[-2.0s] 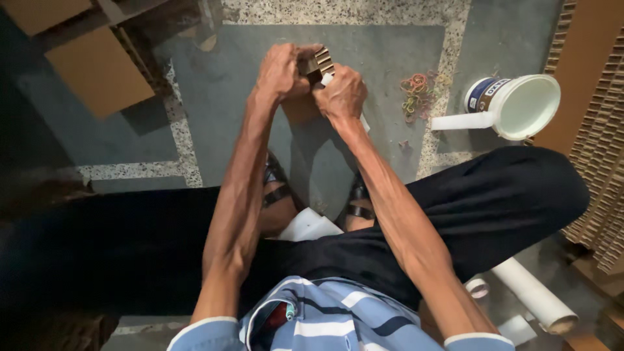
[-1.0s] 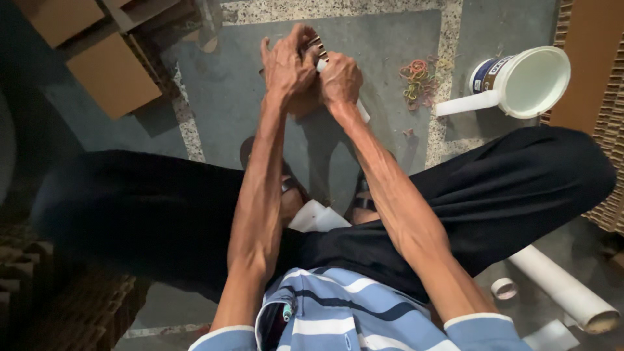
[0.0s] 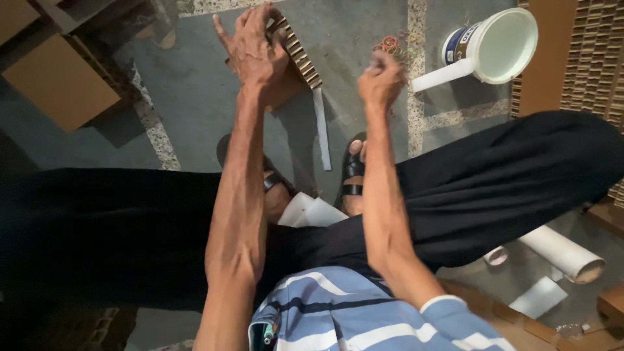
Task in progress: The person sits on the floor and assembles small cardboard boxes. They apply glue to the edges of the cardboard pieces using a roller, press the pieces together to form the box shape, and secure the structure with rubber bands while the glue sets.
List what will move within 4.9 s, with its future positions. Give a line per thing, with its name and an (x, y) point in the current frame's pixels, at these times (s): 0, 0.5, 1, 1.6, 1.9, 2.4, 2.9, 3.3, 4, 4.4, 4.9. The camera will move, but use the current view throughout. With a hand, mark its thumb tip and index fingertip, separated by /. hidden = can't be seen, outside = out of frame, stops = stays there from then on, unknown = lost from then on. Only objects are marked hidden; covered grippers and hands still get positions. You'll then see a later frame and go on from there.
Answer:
honeycomb cardboard corner box: (285, 64) (289, 63) (287, 67) (285, 66) (286, 66) (290, 69) (291, 66) (290, 63) (287, 60) (288, 59) (269, 67)
pink rubber band: hidden hidden hidden (303, 41) (300, 43) (308, 54) (304, 31) (322, 66) hidden hidden (260, 82)
left hand: (280, 34)/(272, 3) (286, 36)/(282, 11) (285, 36)/(279, 4) (286, 33)/(277, 3) (298, 44)/(278, 11) (296, 47)/(275, 4) (301, 40)/outside (293, 49)/(278, 1) (292, 41)/outside (295, 42)/outside (203, 59)/(189, 40)
right hand: (376, 67)/(373, 53) (395, 49)/(391, 41) (373, 34)/(371, 28) (306, 41)/(305, 35) (306, 40)/(306, 34) (323, 47)/(320, 61) (309, 34)/(300, 10) (299, 97)/(325, 51) (301, 35)/(279, 0) (293, 40)/(289, 16) (278, 68)/(284, 20)

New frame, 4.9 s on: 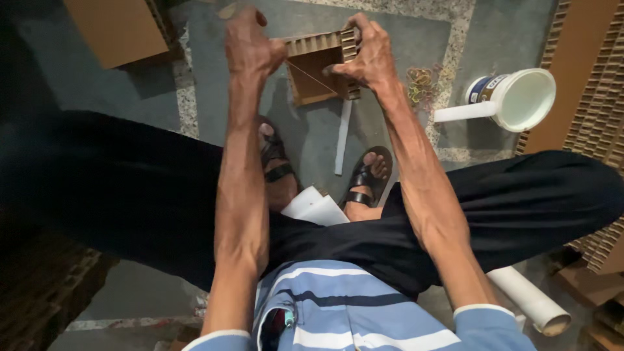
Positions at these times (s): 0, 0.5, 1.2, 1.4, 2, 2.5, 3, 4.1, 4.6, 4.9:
honeycomb cardboard corner box: (322, 65) (319, 68) (324, 59) (328, 57) (326, 61) (325, 58) (328, 61) (345, 95) (351, 146) (350, 152)
thin white foam strip: (343, 136) (343, 136) (343, 136) (343, 136) (343, 136) (343, 136) (343, 136) (447, 134) (418, 187) (416, 189)
pink rubber band: (310, 77) (311, 82) hidden hidden hidden hidden hidden (363, 83) (360, 142) (363, 149)
left hand: (266, 40)/(259, 20) (272, 52)/(266, 47) (340, 62)/(320, 88) (348, 55)/(328, 83) (346, 52)/(332, 81) (345, 51)/(333, 80) (355, 102)/(342, 75) (296, 91)/(310, 77) (316, 127)/(313, 105) (317, 133)/(316, 109)
right hand: (330, 69)/(350, 28) (324, 72)/(348, 28) (344, 57)/(353, 27) (349, 52)/(354, 26) (345, 70)/(377, 40) (348, 97)/(375, 72) (362, 103)/(377, 87) (438, 102)/(438, 87) (416, 139)/(424, 126) (412, 143)/(416, 134)

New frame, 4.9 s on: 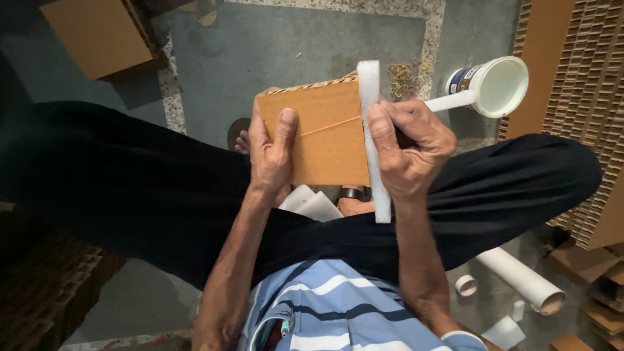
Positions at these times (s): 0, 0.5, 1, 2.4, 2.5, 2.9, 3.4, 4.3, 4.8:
honeycomb cardboard corner box: (322, 129) (326, 132) (322, 126) (319, 116) (321, 118) (319, 117) (316, 107) stops
thin white foam strip: (375, 141) (378, 144) (377, 140) (380, 171) (378, 175) (374, 186) (385, 188) (381, 205) (400, 199)
pink rubber band: (333, 125) (337, 130) (334, 127) (335, 114) (336, 116) (338, 121) (340, 104) (337, 107) (340, 112)
left hand: (287, 110)/(286, 91) (292, 115)/(287, 96) (289, 114)/(283, 96) (277, 108)/(274, 85) (278, 109)/(277, 86) (298, 117)/(272, 86) (282, 115)/(264, 84) stops
right hand: (376, 111)/(379, 101) (374, 116)/(374, 113) (382, 110)/(386, 93) (378, 141)/(382, 119) (376, 141)/(380, 123) (370, 138)/(373, 134) (384, 143)/(388, 128) (373, 166)/(378, 152) (398, 154)/(399, 141)

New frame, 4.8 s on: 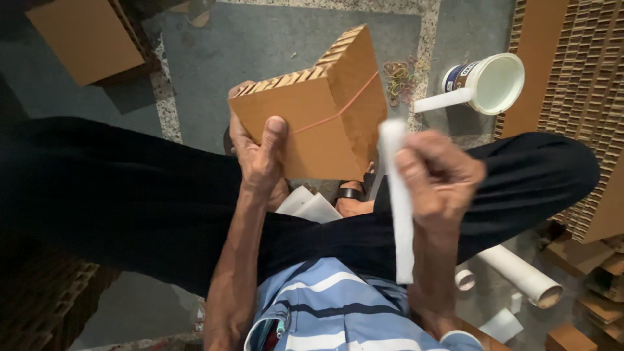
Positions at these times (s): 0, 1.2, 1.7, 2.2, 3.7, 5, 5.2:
honeycomb cardboard corner box: (317, 109) (331, 116) (329, 115) (329, 112) (333, 119) (288, 69) (299, 50)
thin white foam strip: (400, 201) (446, 186) (399, 193) (463, 241) (424, 214) (385, 172) (331, 154)
pink rubber band: (338, 114) (341, 122) (338, 125) (333, 118) (341, 141) (291, 67) hidden
left hand: (276, 122)/(259, 87) (284, 124)/(273, 86) (284, 122)/(276, 89) (278, 121)/(275, 89) (298, 125)/(289, 93) (247, 85)/(239, 61) (275, 87)/(261, 70)
right hand: (397, 156)/(397, 143) (430, 138)/(443, 116) (366, 153)/(367, 134) (413, 194)/(415, 175) (384, 139)/(387, 124) (386, 138)/(388, 118) (328, 139)/(351, 102)

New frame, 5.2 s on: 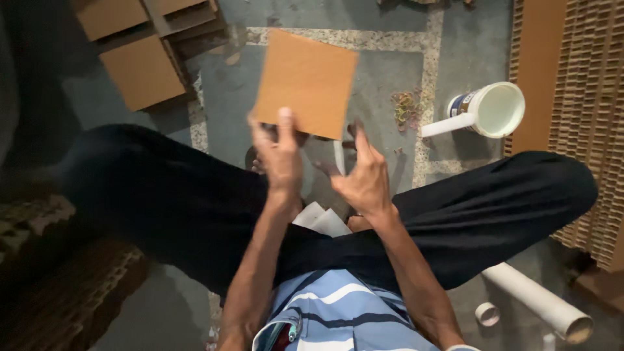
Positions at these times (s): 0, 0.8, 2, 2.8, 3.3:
honeycomb cardboard corner box: (305, 85) (351, 106) (376, 169) (368, 168) (445, 45)
pink rubber band: hidden hidden (363, 175) (350, 170) hidden
left hand: (284, 114)/(273, 102) (248, 147)/(235, 134) (312, 157)/(317, 164) (308, 132)/(301, 160) (245, 101)/(237, 87)
right hand: (330, 159)/(350, 126) (373, 125)/(360, 126) (376, 161)/(362, 146) (380, 154)/(360, 138) (473, 85)/(458, 80)

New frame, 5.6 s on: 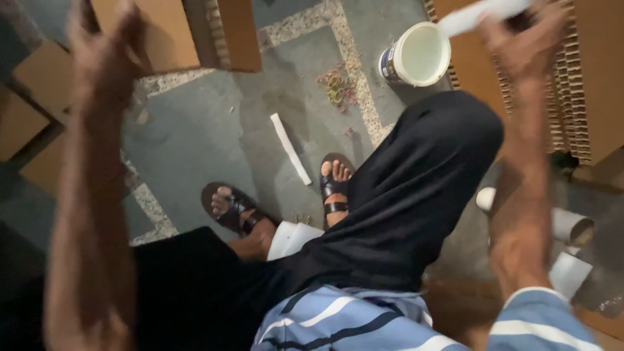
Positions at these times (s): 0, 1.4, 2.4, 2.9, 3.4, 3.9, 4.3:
wide white foam glue applicator: (485, 14) hidden (254, 295) (283, 338) outside outside outside
stack of honeycomb cardboard pieces: (180, 34) (211, 90) (211, 171) (231, 187) (236, 192) (224, 198) (250, 212)
left hand: (140, 19)/outside (212, 125)/(158, 101) (212, 217)/(163, 176) (238, 229)/(187, 184) (250, 236)/(199, 193) (210, 209)/(183, 175) (231, 217)/(209, 182)
right hand: (486, 31)/(492, 20) outside (281, 177)/(296, 137) (301, 171)/(313, 165) (306, 173)/(333, 141) (320, 216)/(329, 209) (289, 168)/(317, 147)

